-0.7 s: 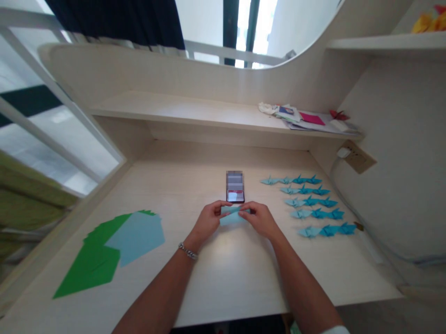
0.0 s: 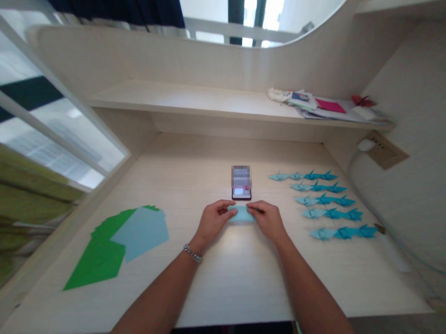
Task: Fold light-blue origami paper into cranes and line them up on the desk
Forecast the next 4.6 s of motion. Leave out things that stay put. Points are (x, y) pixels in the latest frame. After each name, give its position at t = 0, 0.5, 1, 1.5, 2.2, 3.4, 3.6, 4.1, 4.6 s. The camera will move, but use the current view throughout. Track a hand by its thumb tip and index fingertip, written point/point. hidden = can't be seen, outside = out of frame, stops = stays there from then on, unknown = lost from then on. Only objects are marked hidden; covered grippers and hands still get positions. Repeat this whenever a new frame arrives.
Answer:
light-blue origami paper: (241, 214) (241, 215) (239, 224) (241, 215) (240, 220) stops
left hand: (236, 212)/(236, 204) (236, 211)/(236, 206) (241, 216)/(244, 217) (240, 208)/(241, 210) stops

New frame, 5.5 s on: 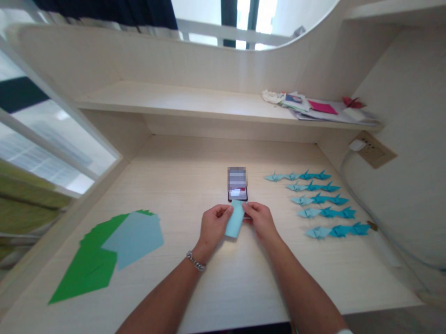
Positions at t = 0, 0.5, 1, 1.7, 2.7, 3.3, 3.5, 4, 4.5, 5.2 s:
light-blue origami paper: (235, 220) (237, 217) (242, 212) (237, 208) (237, 208) (235, 203) (233, 205) (227, 224) (229, 220) (235, 227)
left hand: (234, 209)/(234, 210) (234, 208)/(235, 207) (238, 212)/(239, 211) (234, 210)/(234, 210) (233, 208)/(234, 209) (234, 209)/(231, 207) (236, 212)/(233, 206) (229, 207)/(223, 199) (229, 207)/(229, 206) (237, 213)/(237, 214)
right hand: (245, 203)/(241, 207) (240, 209)/(240, 212) (246, 205)/(245, 209) (240, 209)/(240, 212) (236, 214)/(240, 215) (237, 211)/(239, 215) (237, 214)/(240, 217) (233, 228)/(237, 230) (237, 225)/(241, 228) (239, 218)/(237, 220)

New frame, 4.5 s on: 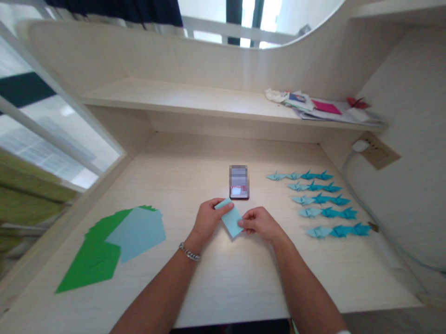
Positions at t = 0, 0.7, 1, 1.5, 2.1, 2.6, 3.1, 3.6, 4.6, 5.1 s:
light-blue origami paper: (231, 218) (236, 224) (229, 214) (240, 217) (240, 230) (256, 214) (237, 222) (232, 223) (230, 226) (233, 228)
left hand: (231, 204)/(231, 203) (238, 211)/(238, 212) (225, 200)/(224, 202) (237, 211)/(236, 211) (238, 219)/(242, 221) (231, 216)/(234, 218) (237, 213)/(237, 214) (236, 213)/(237, 212) (235, 214)/(237, 213) (237, 217)/(239, 215)
right hand: (238, 223)/(242, 226) (240, 216)/(238, 218) (247, 215)/(246, 217) (246, 207)/(246, 210) (244, 213)/(244, 215) (260, 200)/(259, 202) (248, 203)/(245, 205) (241, 213)/(240, 212) (246, 215)/(242, 209) (241, 216)/(239, 214)

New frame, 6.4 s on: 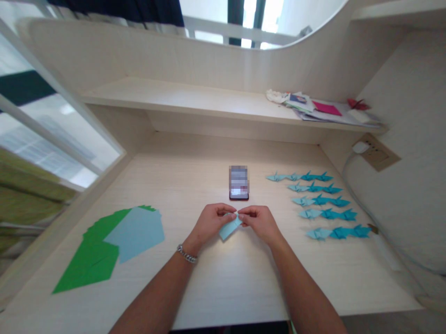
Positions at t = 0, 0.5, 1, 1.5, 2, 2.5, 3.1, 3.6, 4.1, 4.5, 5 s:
light-blue origami paper: (230, 227) (230, 227) (229, 229) (229, 228) (230, 227) (229, 227) (230, 224) (230, 224) (231, 224) (231, 224) (225, 216)
left hand: (236, 216)/(237, 213) (236, 219)/(236, 214) (237, 217)/(239, 217) (236, 216)/(238, 216) (236, 216)/(237, 216) (235, 215)/(236, 216) (235, 213)/(236, 203) (235, 214)/(235, 216) (234, 212)/(235, 217) (233, 216)/(234, 220) (226, 206)/(226, 211)
right hand: (238, 216)/(236, 214) (239, 216)/(236, 216) (240, 217)/(239, 212) (240, 216)/(241, 211) (246, 208)/(242, 205) (239, 217)/(239, 215) (238, 214)/(240, 213) (237, 214)/(238, 218) (237, 214)/(237, 219) (242, 222)/(239, 224) (250, 211)/(249, 213)

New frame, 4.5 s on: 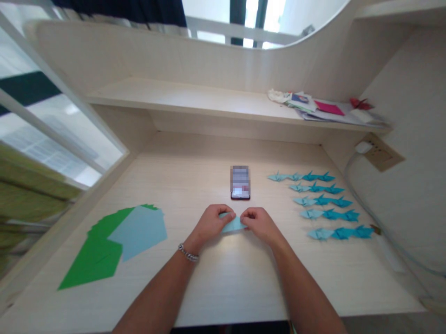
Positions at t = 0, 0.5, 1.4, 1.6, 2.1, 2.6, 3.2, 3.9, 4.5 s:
light-blue origami paper: (233, 224) (227, 215) (238, 224) (236, 223) (230, 221) (239, 203) (235, 219) (232, 223) (233, 225)
left hand: (235, 215)/(235, 219) (228, 205)/(227, 210) (224, 218)/(226, 221) (232, 212)/(236, 213) (233, 210)/(231, 216) (231, 206)/(233, 203) (233, 214)/(236, 212) (231, 214)/(233, 213) (234, 212)/(235, 210)
right hand: (243, 221)/(240, 224) (251, 211)/(250, 213) (252, 212)/(253, 216) (250, 212)/(251, 215) (246, 213)/(244, 203) (242, 209)/(240, 209) (242, 215)/(242, 215) (246, 215)/(239, 213) (239, 217)/(236, 213)

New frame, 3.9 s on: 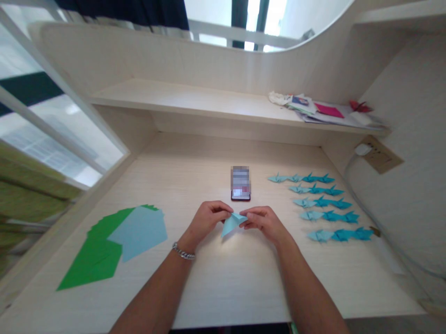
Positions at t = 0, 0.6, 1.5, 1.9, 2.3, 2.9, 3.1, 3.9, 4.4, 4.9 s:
left hand: (231, 215)/(234, 214) (235, 213)/(236, 211) (237, 216)/(239, 214) (237, 214)/(238, 215) (237, 215)/(237, 216) (236, 214)/(236, 214) (237, 215)/(237, 214) (235, 210)/(236, 204) (234, 209)/(234, 212) (237, 213)/(237, 217)
right hand: (246, 216)/(240, 214) (239, 218)/(236, 214) (240, 217)/(239, 213) (240, 217)/(240, 212) (240, 218)/(240, 213) (247, 209)/(243, 207) (239, 216)/(239, 215) stops

